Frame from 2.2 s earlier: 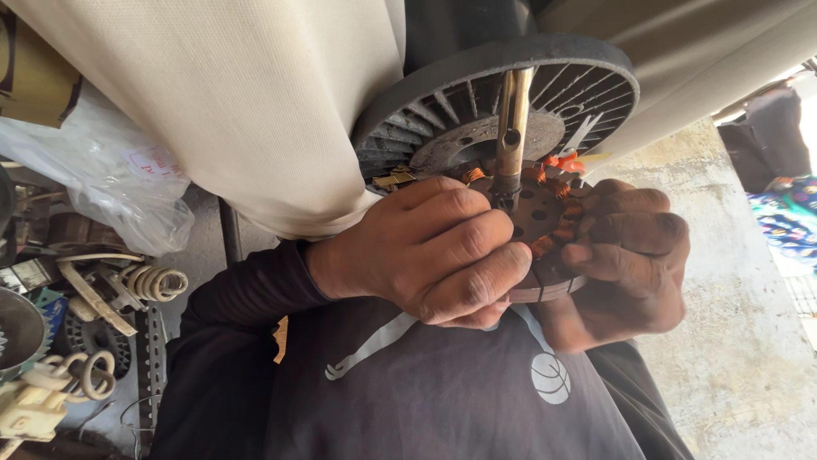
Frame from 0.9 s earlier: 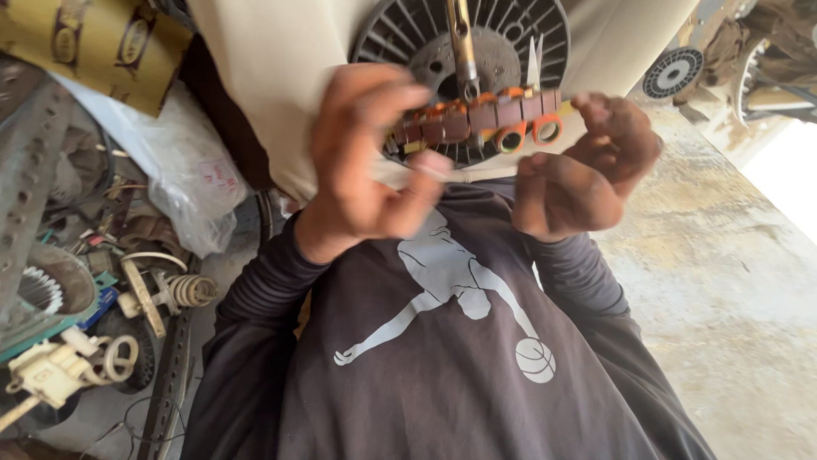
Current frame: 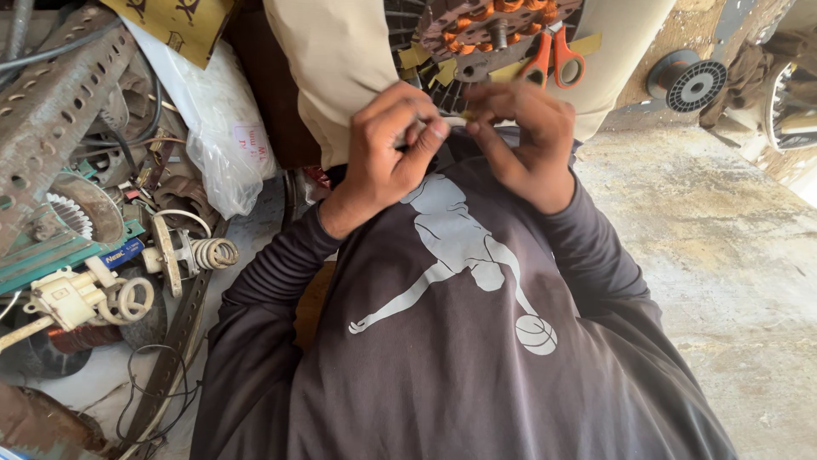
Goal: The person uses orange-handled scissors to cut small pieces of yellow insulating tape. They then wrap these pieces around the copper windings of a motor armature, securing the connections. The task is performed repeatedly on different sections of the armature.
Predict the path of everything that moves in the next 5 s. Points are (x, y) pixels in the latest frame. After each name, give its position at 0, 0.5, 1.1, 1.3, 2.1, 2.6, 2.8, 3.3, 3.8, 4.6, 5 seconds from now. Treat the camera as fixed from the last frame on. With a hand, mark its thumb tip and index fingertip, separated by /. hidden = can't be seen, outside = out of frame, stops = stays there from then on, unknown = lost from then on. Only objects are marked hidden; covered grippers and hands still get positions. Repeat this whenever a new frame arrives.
small yellow insulation piece: (457, 119) (500, 115) (514, 119) (511, 120) (518, 133) (524, 122) (518, 119) (521, 116) (516, 116) (524, 133) (514, 135)
left hand: (447, 121)/(434, 125) (493, 111)/(492, 106) (514, 119)/(502, 119) (512, 117)/(502, 118) (519, 130)/(516, 123) (529, 124)/(516, 116) (523, 114)/(510, 117) (523, 127)/(510, 121) (516, 113)/(501, 112) (522, 127)/(515, 124) (515, 129)/(507, 125)
right hand: (475, 123)/(482, 118) (513, 122)/(516, 110) (521, 120)/(518, 120) (520, 123)/(519, 119) (520, 132)/(515, 131) (521, 122)/(523, 125) (511, 135)/(517, 122) (524, 124)/(526, 120) (519, 119)/(524, 113) (529, 136)/(525, 128) (520, 126)/(514, 126)

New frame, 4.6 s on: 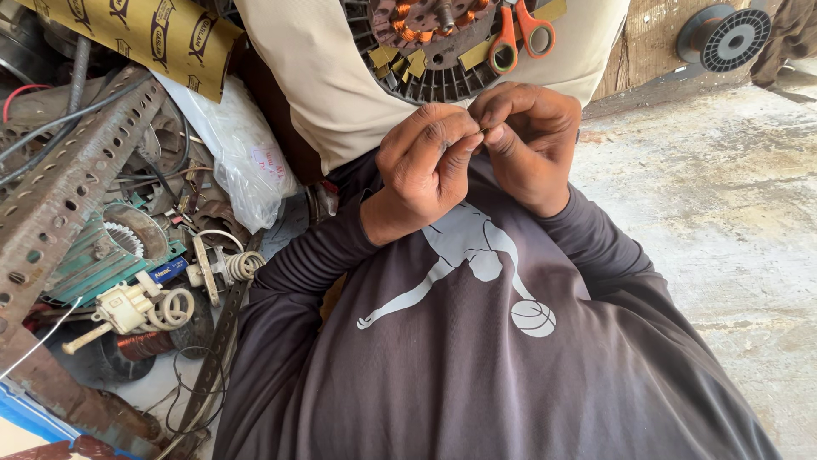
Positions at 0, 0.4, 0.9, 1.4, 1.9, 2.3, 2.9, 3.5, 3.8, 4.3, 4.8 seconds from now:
motor armature with copper windings: (435, 17) (435, 17) (435, 17) (448, 9) (441, 14) (443, 15) (446, 14) outside outside (451, 15) (447, 5)
small yellow insulation piece: (483, 132) (475, 135) (460, 105) (462, 68) (464, 30) (461, 24) (489, 29) (473, 65) (470, 68) (471, 13) (455, 13)
left hand: (476, 127)/(470, 125) (470, 130)/(464, 127) (452, 105)/(446, 94) (421, 42)/outside (420, 23)/outside (416, 15)/outside (423, 21)/outside (459, 62)/(458, 50) (456, 64)/(450, 55) (429, 28)/outside (424, 24)/outside
right hand: (489, 134)/(489, 126) (481, 125)/(479, 125) (464, 112)/(469, 99) (492, 46)/(490, 45) (470, 23)/(471, 22) (455, 33)/(463, 22) (492, 19)/(502, 24) (484, 70)/(505, 45) (461, 81)/(476, 59) (482, 0)/(480, 1) (454, 21)/(461, 6)

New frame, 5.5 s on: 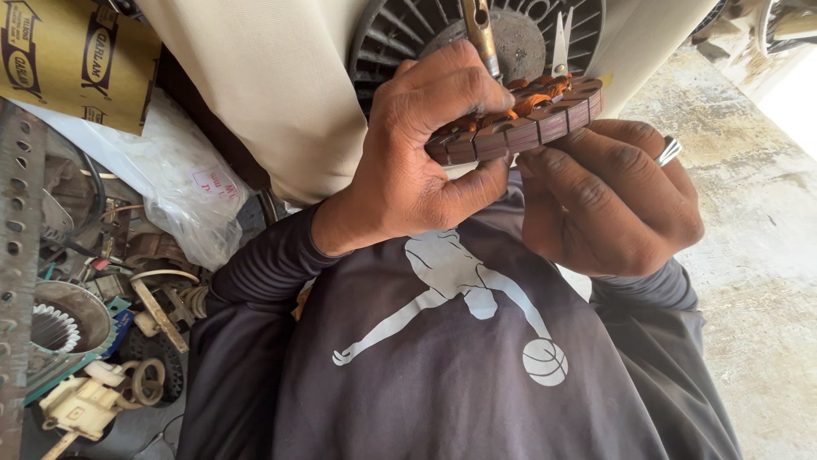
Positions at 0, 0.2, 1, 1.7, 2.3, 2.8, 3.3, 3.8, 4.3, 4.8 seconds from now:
motor armature with copper windings: (513, 123) (516, 121) (497, 126) (518, 109) (510, 118) (501, 122) (501, 116) (509, 114) (506, 131) (507, 164)
left hand: (500, 146)/(505, 113) (501, 146)/(506, 112) (488, 151)/(495, 98) (514, 164)/(498, 98) (499, 163)/(503, 109) (493, 130)/(498, 140) (501, 134)/(507, 129) (505, 173)/(505, 126) (498, 173)/(499, 131) (433, 202)/(404, 175)
right hand: (541, 135)/(547, 143) (537, 131)/(543, 139) (510, 136)/(521, 136) (551, 160)/(578, 134) (525, 169)/(563, 149) (523, 168)/(571, 167) (521, 157)/(568, 167) (530, 153)/(582, 164) (507, 181)/(527, 172) (563, 170)/(578, 180)

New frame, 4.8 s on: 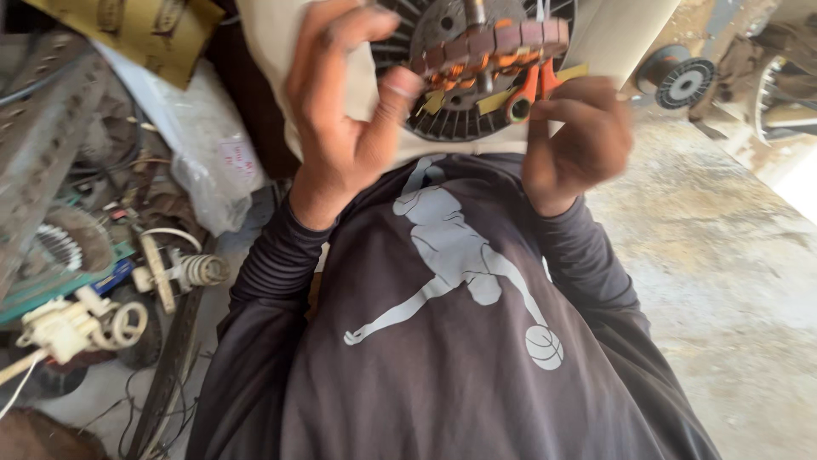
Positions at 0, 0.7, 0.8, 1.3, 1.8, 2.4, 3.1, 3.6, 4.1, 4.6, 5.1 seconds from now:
small yellow insulation piece: hidden (457, 173) (466, 181) (479, 181) (486, 192) (497, 198) (501, 201) (480, 187) (491, 180) (495, 185) (494, 186)
left hand: (407, 74)/(381, 31) (432, 156)/(440, 163) (454, 181)/(460, 185) (477, 187)/(472, 187) (481, 190)/(473, 193) (496, 200)/(497, 192) (500, 201)/(499, 196) (469, 185)/(470, 172) (490, 179)/(480, 176) (496, 180)/(495, 175) (496, 183)/(492, 179)
right hand: (532, 102)/(543, 101) (471, 168)/(476, 174) (480, 186)/(479, 189) (486, 180)/(488, 179) (503, 190)/(493, 178) (505, 195)/(501, 189) (503, 194)/(503, 191) (485, 184)/(492, 181) (501, 181)/(501, 172) stops

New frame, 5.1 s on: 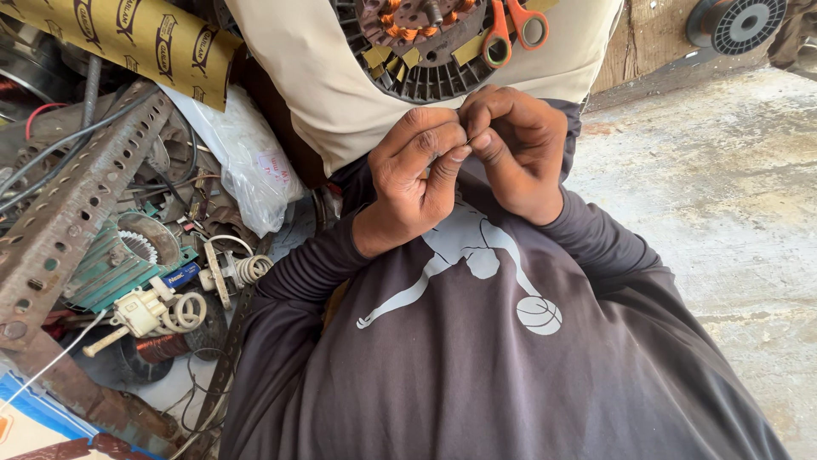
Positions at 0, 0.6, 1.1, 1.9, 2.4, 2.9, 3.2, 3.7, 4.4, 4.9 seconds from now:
motor armature with copper windings: (425, 15) (425, 15) (426, 16) (425, 12) outside outside (433, 24) (429, 18) (432, 16) outside
small yellow insulation piece: (467, 142) (456, 117) (463, 42) (410, 11) hidden hidden hidden hidden hidden hidden
left hand: (466, 137)/(462, 134) (445, 112)/(441, 100) (415, 35)/outside (404, 20)/outside (406, 13)/outside (394, 26)/outside (395, 26)/outside (391, 8)/outside (390, 10)/outside (372, 11)/outside
right hand: (474, 133)/(475, 133) (463, 120)/(469, 110) (472, 24)/(479, 17) outside outside (410, 14)/outside (444, 46)/(472, 26) (416, 10)/outside (427, 38)/outside (506, 31)/(514, 2)

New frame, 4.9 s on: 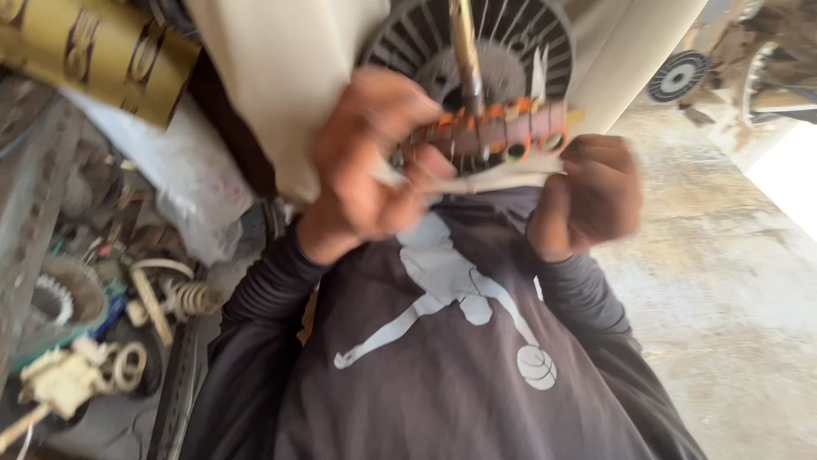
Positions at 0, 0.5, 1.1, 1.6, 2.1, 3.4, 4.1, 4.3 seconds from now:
small yellow insulation piece: hidden hidden hidden (465, 210) (474, 217) (497, 260) (491, 242) (490, 243)
left hand: (444, 150)/(431, 99) (393, 176)/(387, 169) (400, 190)/(394, 184) (465, 224)/(454, 219) (467, 226)/(463, 221) (494, 260)/(495, 254) (488, 245)/(478, 239) (487, 242)/(480, 237)
right hand: (554, 163)/(573, 151) (454, 169)/(441, 153) (457, 174)/(439, 157) (473, 204)/(474, 199) (490, 214)/(485, 205) (503, 260)/(496, 246) (503, 246)/(494, 237) (498, 249)/(492, 238)

